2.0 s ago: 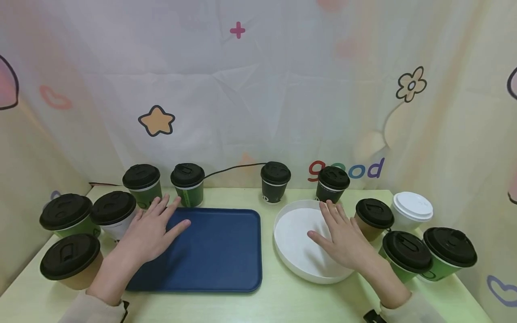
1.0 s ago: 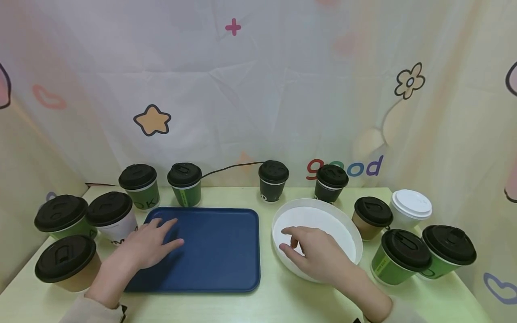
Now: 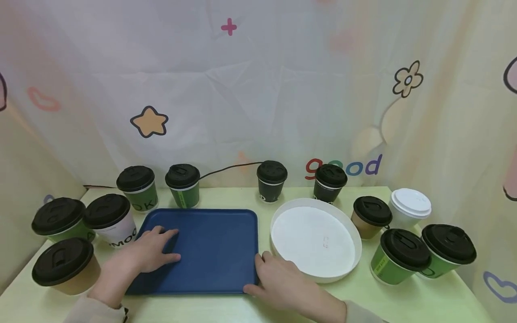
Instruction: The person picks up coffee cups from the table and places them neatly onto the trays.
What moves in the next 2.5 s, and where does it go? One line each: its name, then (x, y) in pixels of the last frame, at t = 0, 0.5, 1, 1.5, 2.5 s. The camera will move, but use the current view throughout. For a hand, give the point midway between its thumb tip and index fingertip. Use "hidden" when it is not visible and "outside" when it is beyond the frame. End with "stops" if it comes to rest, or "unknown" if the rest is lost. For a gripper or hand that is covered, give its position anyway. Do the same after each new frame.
right hand: (253, 266) (253, 268) (254, 271) (255, 275) (259, 283)

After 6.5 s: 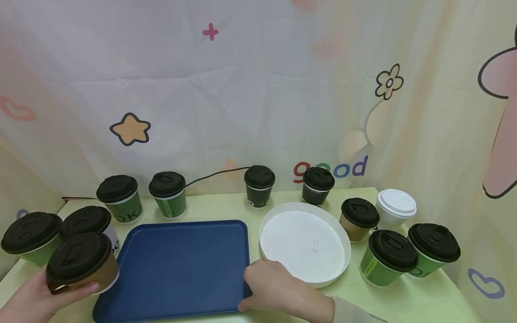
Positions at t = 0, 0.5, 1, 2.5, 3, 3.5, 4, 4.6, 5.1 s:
brown cup with black lid: (85, 265) (140, 252) (172, 246) (220, 226) (224, 221) stops
left hand: (108, 260) (155, 248) (184, 244) (228, 226) (232, 220) (225, 228) (211, 234) (185, 244) (162, 244)

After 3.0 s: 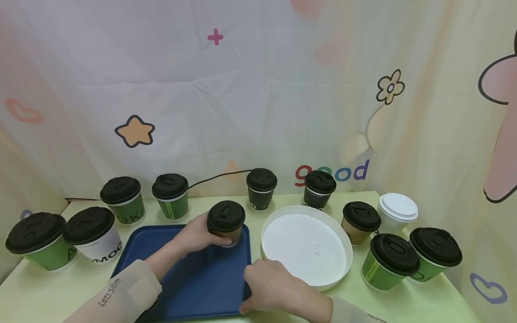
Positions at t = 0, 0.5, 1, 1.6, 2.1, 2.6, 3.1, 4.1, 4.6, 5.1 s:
left hand: (234, 223) (227, 230) (213, 236) (187, 245) (164, 245) (145, 246) (126, 255) (116, 242) (105, 234) (103, 229)

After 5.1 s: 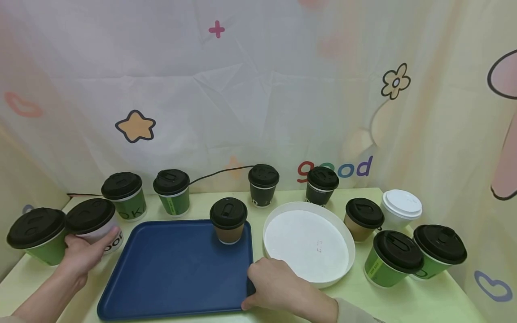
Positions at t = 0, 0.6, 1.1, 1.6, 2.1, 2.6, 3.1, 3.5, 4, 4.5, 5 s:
white lettered cup with black lid: (95, 226) (100, 227) (97, 229) (107, 223) (151, 229) (172, 227) (186, 220) stops
left hand: (105, 225) (113, 221) (113, 215) (126, 213) (167, 218) (186, 220) (200, 214) (204, 213) (200, 217) (179, 220) (157, 218)

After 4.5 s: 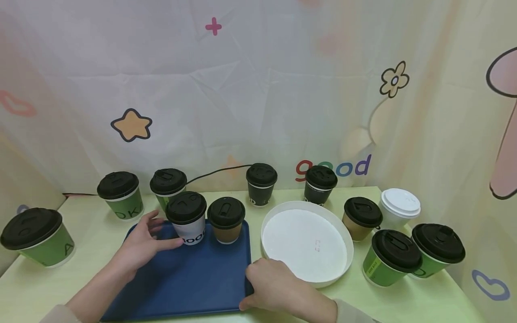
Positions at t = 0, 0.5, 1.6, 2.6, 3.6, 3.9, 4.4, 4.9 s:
green A cup with black lid: (39, 237) (39, 237) (39, 237) (39, 237) (52, 229) (75, 223) (115, 225) (140, 225)
left hand: (176, 219) (154, 218) (80, 244) (48, 230) (76, 212) (99, 207) (131, 211) (156, 215)

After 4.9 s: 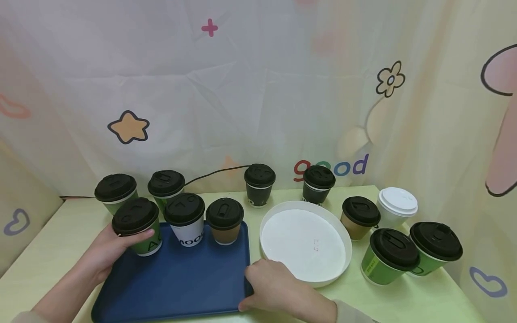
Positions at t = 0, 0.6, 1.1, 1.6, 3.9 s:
left hand: (154, 217) (161, 215) (138, 225) (113, 214) (129, 193)

